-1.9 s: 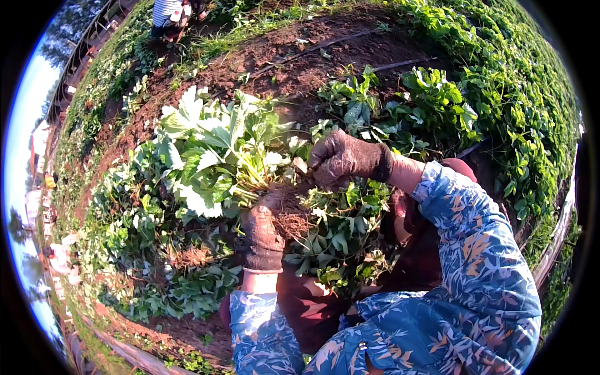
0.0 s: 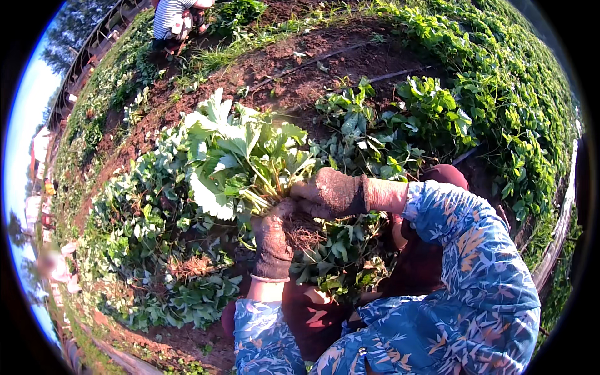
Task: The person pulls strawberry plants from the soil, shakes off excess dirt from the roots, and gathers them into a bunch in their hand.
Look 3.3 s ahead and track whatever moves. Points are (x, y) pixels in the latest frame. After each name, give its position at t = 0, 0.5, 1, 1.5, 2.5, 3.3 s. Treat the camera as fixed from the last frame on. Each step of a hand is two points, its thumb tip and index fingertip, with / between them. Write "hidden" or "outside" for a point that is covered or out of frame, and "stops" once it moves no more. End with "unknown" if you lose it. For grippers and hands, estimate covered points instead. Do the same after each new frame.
bunch of strawberry plants with roots: (255, 176) (248, 182) (196, 213) (174, 233) (185, 218) (230, 180)
single leafy strawberry plant: hidden hidden hidden (237, 133) (269, 125) (282, 137)
left hand: (286, 204)/(289, 192) (265, 209)/(273, 203) (217, 212)/(223, 199) (181, 237)/(185, 226) (199, 225)/(209, 215) (264, 196)/(273, 189)
right hand: (306, 206)/(300, 197) (316, 152)/(321, 144) (326, 193)/(322, 187) (235, 136)/(235, 138) (277, 141)/(282, 143) (282, 180)/(282, 179)

